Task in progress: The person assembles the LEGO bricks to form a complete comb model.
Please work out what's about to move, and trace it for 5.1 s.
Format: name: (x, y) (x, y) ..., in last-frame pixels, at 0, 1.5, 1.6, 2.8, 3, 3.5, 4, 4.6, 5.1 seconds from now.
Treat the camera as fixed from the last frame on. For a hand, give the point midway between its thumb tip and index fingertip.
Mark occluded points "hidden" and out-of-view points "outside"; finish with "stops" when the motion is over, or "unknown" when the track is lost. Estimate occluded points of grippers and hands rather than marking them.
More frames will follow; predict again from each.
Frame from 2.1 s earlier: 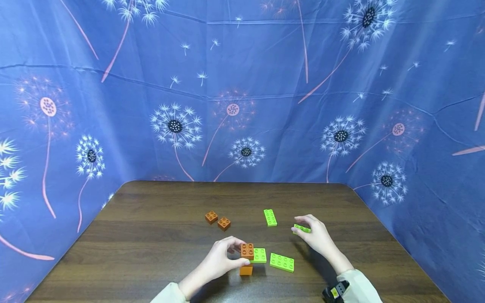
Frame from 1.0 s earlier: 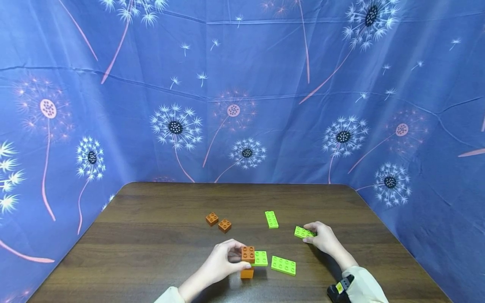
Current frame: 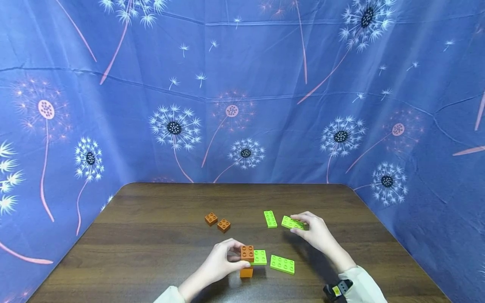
lime green flat LEGO plate: (293, 223) (256, 244) (256, 245) (254, 248) stops
right hand: (296, 225) (258, 247) (258, 249) (255, 255) stops

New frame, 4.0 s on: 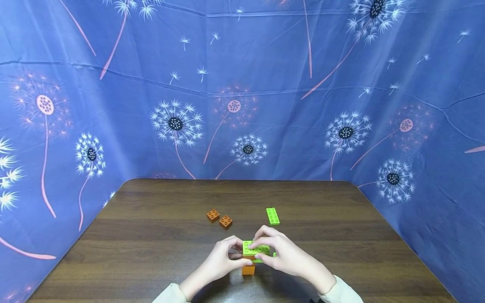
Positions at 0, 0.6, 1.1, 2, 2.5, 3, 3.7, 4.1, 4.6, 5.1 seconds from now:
left hand: (254, 260) (254, 259) (254, 260) (254, 262) (254, 261) (253, 260) (242, 240) (232, 224) stops

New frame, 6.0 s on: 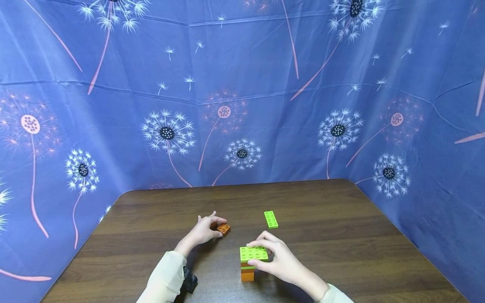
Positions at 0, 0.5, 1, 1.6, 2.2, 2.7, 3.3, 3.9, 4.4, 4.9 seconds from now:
orange square LEGO brick: (224, 228) (226, 230) (232, 225) (235, 223) (240, 231) (244, 243) (245, 248) stops
left hand: (228, 231) (229, 232) (237, 228) (242, 224) (245, 232) (248, 244) (249, 250) stops

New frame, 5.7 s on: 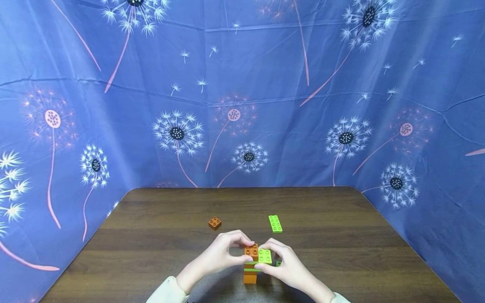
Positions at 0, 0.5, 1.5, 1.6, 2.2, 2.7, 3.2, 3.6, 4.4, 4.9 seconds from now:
right hand: (260, 262) (260, 262) (260, 262) (260, 262) (260, 261) (267, 246) (276, 239) (283, 246) (288, 263) (290, 273)

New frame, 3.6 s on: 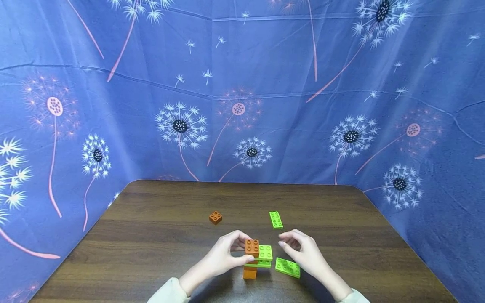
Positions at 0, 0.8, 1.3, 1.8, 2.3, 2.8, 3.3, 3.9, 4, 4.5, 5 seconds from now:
lime green flat LEGO plate: (287, 268) (287, 268) (286, 269) (287, 269) (289, 260) (289, 249) (286, 238) (278, 237) (275, 237) (264, 241) (259, 243)
right hand: (284, 244) (289, 260) (290, 271) (291, 272) (292, 263) (294, 252) (291, 239) (283, 237) (281, 237) (271, 242) (265, 244)

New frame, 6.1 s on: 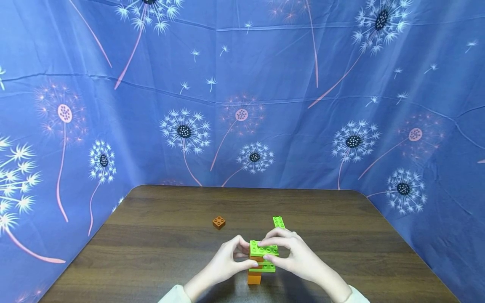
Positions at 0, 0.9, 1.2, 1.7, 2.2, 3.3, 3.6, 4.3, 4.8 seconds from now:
left hand: (258, 259) (258, 260) (258, 260) (258, 260) (258, 261) (257, 260) (258, 259) (246, 237) (235, 224)

